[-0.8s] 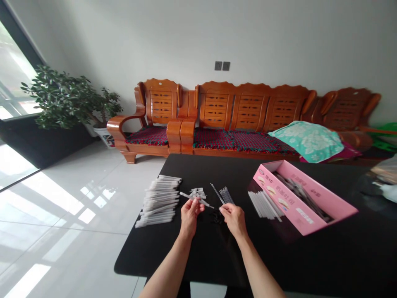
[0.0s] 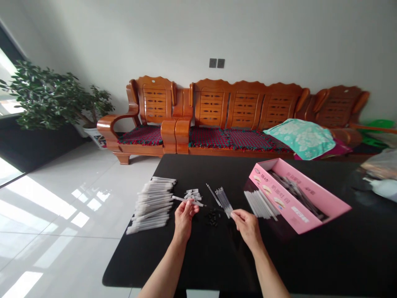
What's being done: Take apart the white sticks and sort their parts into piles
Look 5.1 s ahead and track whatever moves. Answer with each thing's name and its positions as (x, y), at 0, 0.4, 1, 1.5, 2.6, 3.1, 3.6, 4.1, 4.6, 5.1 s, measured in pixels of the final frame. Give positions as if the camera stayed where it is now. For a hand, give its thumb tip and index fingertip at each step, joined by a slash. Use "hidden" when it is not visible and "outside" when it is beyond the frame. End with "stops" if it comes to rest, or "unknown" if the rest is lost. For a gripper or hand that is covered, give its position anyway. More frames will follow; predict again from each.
white pen barrel: (187, 201) (193, 202) (204, 208) (203, 209) (261, 202) hidden hidden hidden hidden hidden
white pen barrel: hidden hidden hidden hidden hidden (167, 222) (172, 221) (191, 213) (197, 203) (195, 201)
thin pen refill: (226, 206) (232, 198) hidden hidden hidden hidden hidden hidden hidden hidden
small white pen cap: (175, 198) (181, 196) (189, 196) (196, 197) (185, 197) hidden hidden hidden hidden hidden
small white pen cap: hidden hidden hidden hidden hidden (155, 233) (165, 222) (175, 213) (185, 196) (183, 194)
left hand: (191, 201)/(193, 200) (197, 203)/(199, 202) (203, 204)/(205, 203) (197, 192)/(200, 196) (190, 200)/(187, 194) (182, 211)/(184, 204) (174, 221)/(179, 217) (194, 214)/(200, 210) (199, 201)/(203, 203) (197, 201)/(200, 201)
right hand: (231, 212)/(231, 217) (239, 208)/(237, 209) (210, 207)/(207, 219) (210, 210)/(205, 220) (263, 205)/(266, 206) (249, 207)/(252, 204) (216, 212)/(215, 207) (208, 207)/(207, 218) (213, 205)/(210, 214) (209, 208)/(210, 215)

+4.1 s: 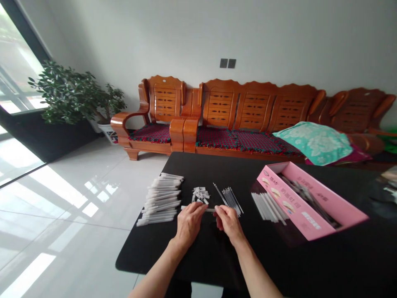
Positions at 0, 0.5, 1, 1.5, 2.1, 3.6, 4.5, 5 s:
white pen barrel: (199, 209) (205, 200) (203, 198) (202, 198) (202, 198) (199, 198) (211, 206) (212, 205)
small white pen cap: (184, 208) (193, 192) (191, 191) (190, 190) (190, 191) (188, 191) (204, 193) (205, 193)
left hand: (202, 211)/(208, 207) (208, 199)/(210, 201) (205, 198)/(208, 199) (204, 198)/(207, 199) (203, 198)/(206, 198) (203, 198)/(205, 198) (207, 192)/(210, 194) (206, 188)/(209, 192)
right hand: (216, 204)/(215, 215) (221, 204)/(217, 212) (217, 206)/(217, 213) (216, 205)/(216, 212) (217, 208)/(218, 211) (249, 211)/(248, 210) (218, 210)/(211, 217) (216, 209)/(213, 218)

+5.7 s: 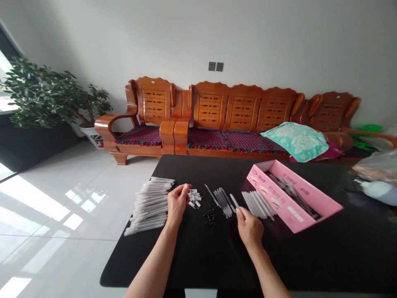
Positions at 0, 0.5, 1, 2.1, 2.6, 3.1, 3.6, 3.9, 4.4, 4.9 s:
white pen barrel: (236, 205) (259, 200) hidden hidden hidden hidden hidden hidden hidden hidden
white pen barrel: hidden hidden hidden (154, 214) (182, 212) (201, 202) (193, 199) stops
small white pen cap: (187, 187) (184, 198) (183, 200) hidden hidden hidden hidden hidden hidden hidden
small white pen cap: hidden hidden hidden hidden (170, 210) (189, 194) (183, 189) (182, 190) stops
left hand: (187, 186)/(189, 187) (187, 200)/(186, 195) (184, 203)/(183, 197) (164, 209)/(166, 208) (193, 213)/(196, 214) (200, 207)/(201, 207) (194, 199)/(197, 202) stops
right hand: (239, 210)/(237, 210) (258, 199)/(260, 200) (235, 210)/(234, 209) (234, 210)/(234, 209) (216, 212)/(214, 218) (213, 208)/(211, 216) (206, 208)/(204, 216) (205, 208)/(203, 218) (204, 208)/(203, 216) (203, 209)/(203, 214)

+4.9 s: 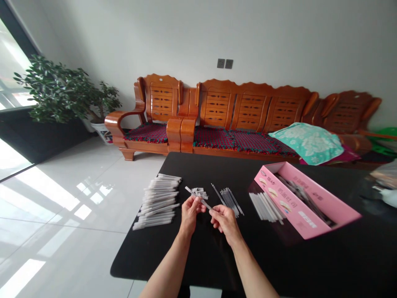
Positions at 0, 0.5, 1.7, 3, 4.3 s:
white pen barrel: (198, 198) (199, 198) (198, 198) (215, 208) (271, 203)
left hand: (200, 198)/(202, 201) (200, 198)/(202, 202) (200, 198)/(201, 202) (215, 203)/(217, 202) (193, 195)/(191, 192)
right hand: (211, 209)/(211, 214) (211, 210)/(211, 216) (222, 214)/(221, 219) (221, 208)/(217, 218) (273, 203)/(275, 203)

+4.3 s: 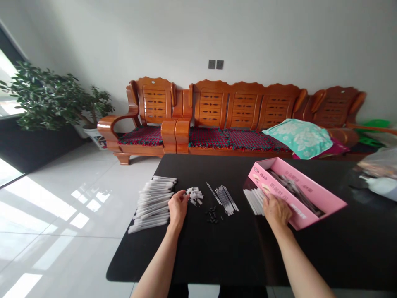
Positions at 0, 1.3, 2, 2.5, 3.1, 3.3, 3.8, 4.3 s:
white pen barrel: hidden (158, 213) (188, 206) (196, 198) stops
left hand: (187, 195)/(186, 192) (166, 208)/(168, 208) (196, 204)/(199, 206) (199, 197)/(202, 198) (200, 196)/(201, 200) stops
right hand: (265, 198)/(267, 197) (246, 208)/(245, 205) (208, 201)/(205, 211) (210, 203)/(208, 209) (207, 207)/(206, 213) stops

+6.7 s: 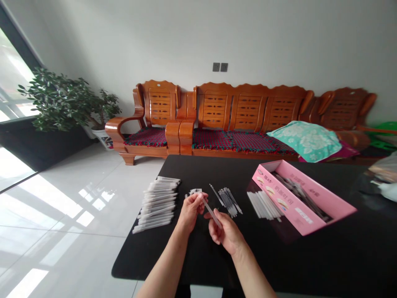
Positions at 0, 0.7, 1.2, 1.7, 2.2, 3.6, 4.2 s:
white pen barrel: (212, 213) (240, 214) (267, 202) hidden hidden hidden hidden
white pen barrel: hidden hidden hidden hidden hidden (158, 213) (190, 210)
small white pen cap: (202, 198) (191, 186) (186, 198) (188, 198) hidden hidden hidden
left hand: (203, 194)/(207, 196) (191, 185)/(194, 187) (189, 202)/(187, 197) (187, 202)/(186, 196) (171, 206)/(173, 206) (174, 206)/(175, 207) (203, 211)/(206, 212)
right hand: (216, 210)/(207, 218) (240, 217)/(239, 216) (268, 203)/(271, 204) (259, 206)/(260, 206) (254, 208)/(254, 209) (225, 211)/(223, 211) (208, 208)/(206, 219)

